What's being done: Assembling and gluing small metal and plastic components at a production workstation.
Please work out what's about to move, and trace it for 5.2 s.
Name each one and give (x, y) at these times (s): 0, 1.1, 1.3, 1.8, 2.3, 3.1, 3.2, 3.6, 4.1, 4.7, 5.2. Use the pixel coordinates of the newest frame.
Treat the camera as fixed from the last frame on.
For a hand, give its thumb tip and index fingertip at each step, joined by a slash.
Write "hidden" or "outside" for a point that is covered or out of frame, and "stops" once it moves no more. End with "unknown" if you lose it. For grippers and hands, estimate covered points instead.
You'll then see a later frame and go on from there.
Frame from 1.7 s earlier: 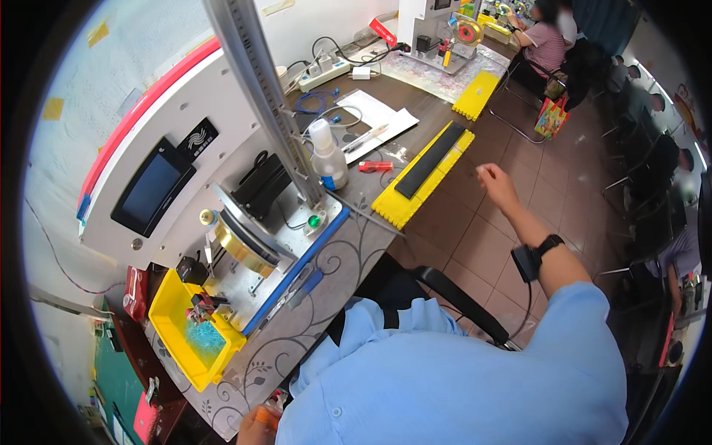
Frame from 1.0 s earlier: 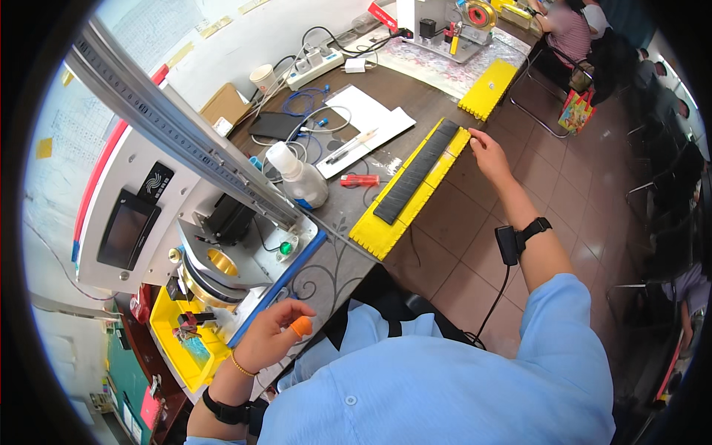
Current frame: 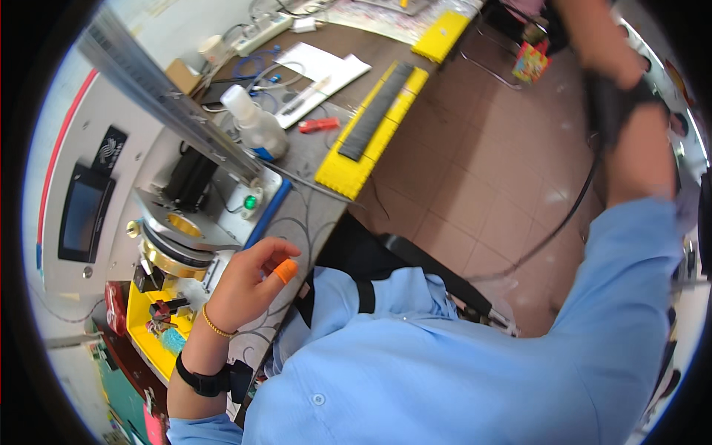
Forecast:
left hand: (292, 268)/(292, 256) (260, 431)/(260, 426) outside (371, 428)/(382, 428) outside/(375, 443) outside outside (247, 427)/(232, 414) outside (336, 222)/(331, 175) (350, 206)/(349, 162)

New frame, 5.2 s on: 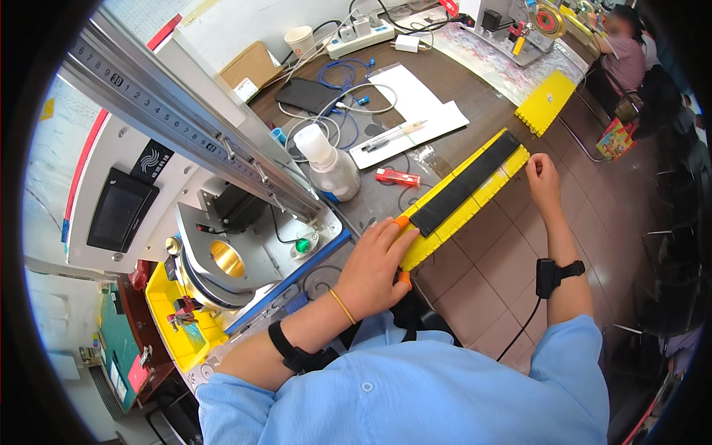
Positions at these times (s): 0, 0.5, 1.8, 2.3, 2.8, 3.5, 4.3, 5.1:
thin line with small metal tip: (528, 159) (519, 154) hidden (287, 172) (286, 120) (318, 149) (283, 228) (232, 285)
left hand: (402, 274)/(417, 232) (399, 283)/(416, 238) (407, 279)/(421, 237) (249, 248)/(315, 218) (305, 219)/(335, 223) (334, 254)/(356, 261) (259, 324)/(255, 303) (227, 278)/(234, 267)
right hand: (529, 161)/(531, 162) (521, 156)/(523, 156) (593, 338)/(593, 343) (296, 182)/(306, 183) (282, 116)/(294, 117) (309, 156)/(313, 159) (291, 211)/(292, 208) (269, 231)/(268, 236)

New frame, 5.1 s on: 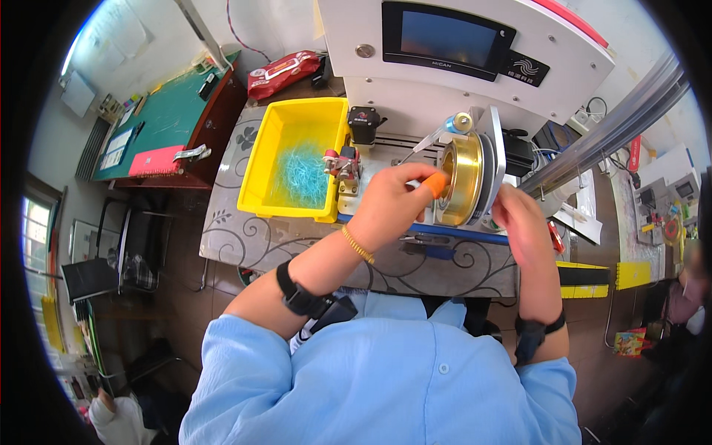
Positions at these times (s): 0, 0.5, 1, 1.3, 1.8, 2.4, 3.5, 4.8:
thin line with small metal tip: (431, 194) (381, 193) hidden hidden hidden (426, 165) (415, 160) hidden
gold winding wheel with blue spool: (462, 180) (462, 180) (462, 180) (462, 180) (462, 180) (450, 190) (439, 164) (423, 168)
left hand: (437, 185)/(446, 183) (365, 200)/(367, 189) (387, 238)/(394, 233) (399, 242)/(409, 236) (413, 217)/(425, 212) (410, 166)/(427, 166) (403, 167)/(413, 163) (340, 180)/(338, 183)
right hand: (503, 193)/(488, 193) (402, 200)/(403, 192) (379, 169)/(385, 165) (380, 167)/(386, 164) (389, 160)/(395, 154) (430, 132)/(435, 118) (431, 178)/(429, 160) (460, 284)/(463, 274)

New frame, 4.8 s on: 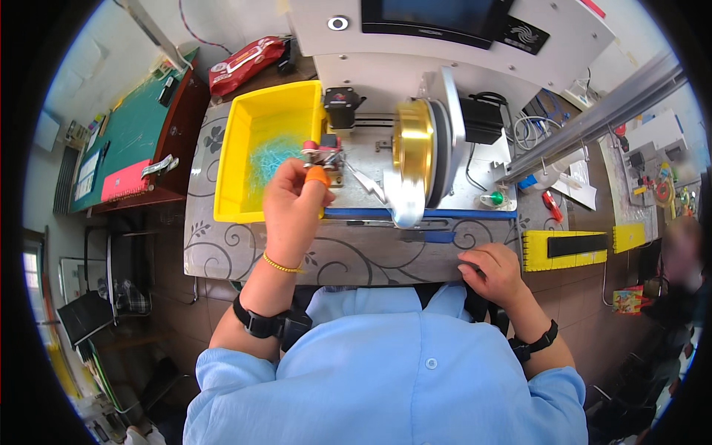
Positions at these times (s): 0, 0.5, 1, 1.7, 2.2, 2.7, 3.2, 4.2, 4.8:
white squeeze glue bottle: (553, 170) hidden hidden hidden hidden hidden hidden (642, 205) (438, 97)
left hand: (320, 174)/(318, 178) (301, 182)/(306, 185) (306, 174)/(308, 179) (319, 183)/(313, 187) (322, 187)/(316, 191) (324, 186)/(314, 192) (311, 183)/(314, 178) (318, 180)/(323, 179) (349, 198)/(343, 189)
right hand: (461, 268)/(465, 258) (460, 278)/(462, 269) (462, 267)/(462, 262) (468, 269)/(467, 264) (470, 267)/(469, 263) (470, 267)/(469, 263) (475, 265)/(474, 262) (649, 209)/(644, 194) (434, 109)/(450, 72)

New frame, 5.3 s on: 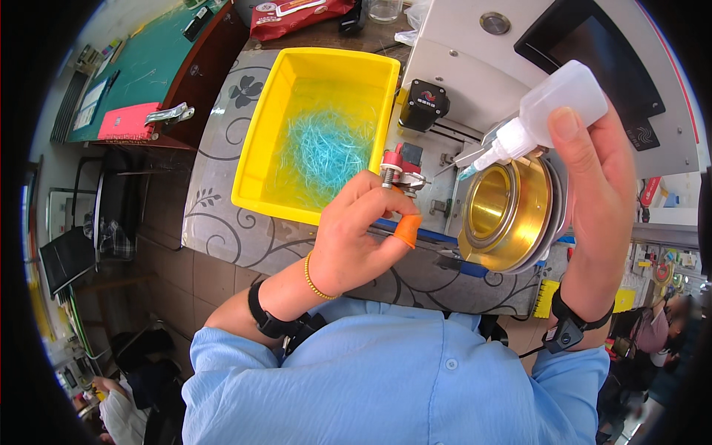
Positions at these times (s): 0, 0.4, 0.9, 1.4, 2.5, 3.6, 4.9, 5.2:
white squeeze glue bottle: (551, 108) (544, 110) (546, 164) (543, 159) (557, 168) (617, 247) hidden hidden
silver utility knife: hidden hidden hidden hidden hidden hidden (400, 253) (410, 284)
left hand: (405, 222)/(407, 213) (407, 222)/(407, 214) (407, 222)/(409, 213) (407, 221)/(409, 212) (410, 219)/(410, 211) (407, 218)/(405, 211) (396, 211)/(397, 198) (421, 175)/(423, 158)
right hand: (568, 115)/(544, 82) (554, 115)/(530, 79) (537, 185)/(560, 125) (527, 180)/(554, 123) (542, 184)/(562, 145) (602, 256)/(631, 220) (410, 252)/(411, 246) (420, 271)/(416, 257)

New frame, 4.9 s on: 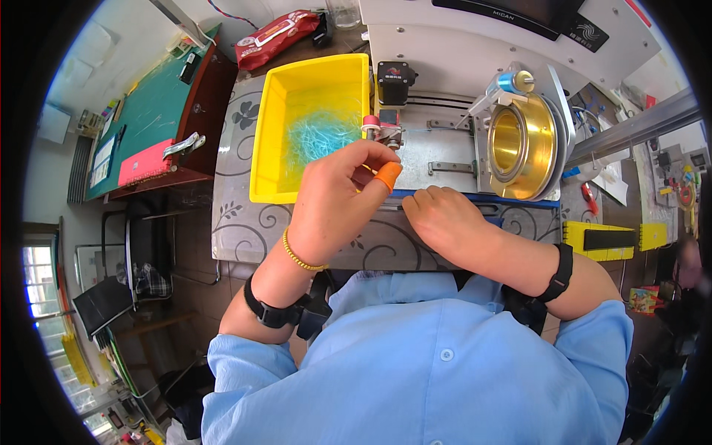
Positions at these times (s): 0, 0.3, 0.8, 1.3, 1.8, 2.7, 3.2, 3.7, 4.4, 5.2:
silver utility knife: (398, 207) (403, 222) (520, 227) (468, 200) (457, 193) hidden hidden hidden hidden hidden
left hand: (388, 174)/(387, 163) (392, 130)/(390, 116) (429, 126)/(426, 124) (408, 103)/(408, 103) (414, 100)/(414, 102) (317, 146)/(306, 131) (337, 143)/(330, 116) (310, 129)/(331, 114) (293, 121)/(305, 98) (333, 150)/(319, 99)
right hand: (422, 222)/(421, 215) (433, 234)/(424, 220) (495, 226)/(499, 200) (465, 196)/(447, 167) (452, 189)/(436, 161) (411, 184)/(413, 160) (431, 141)/(431, 130) (426, 140)/(424, 132) (430, 146)/(426, 133) (434, 142)/(429, 120)

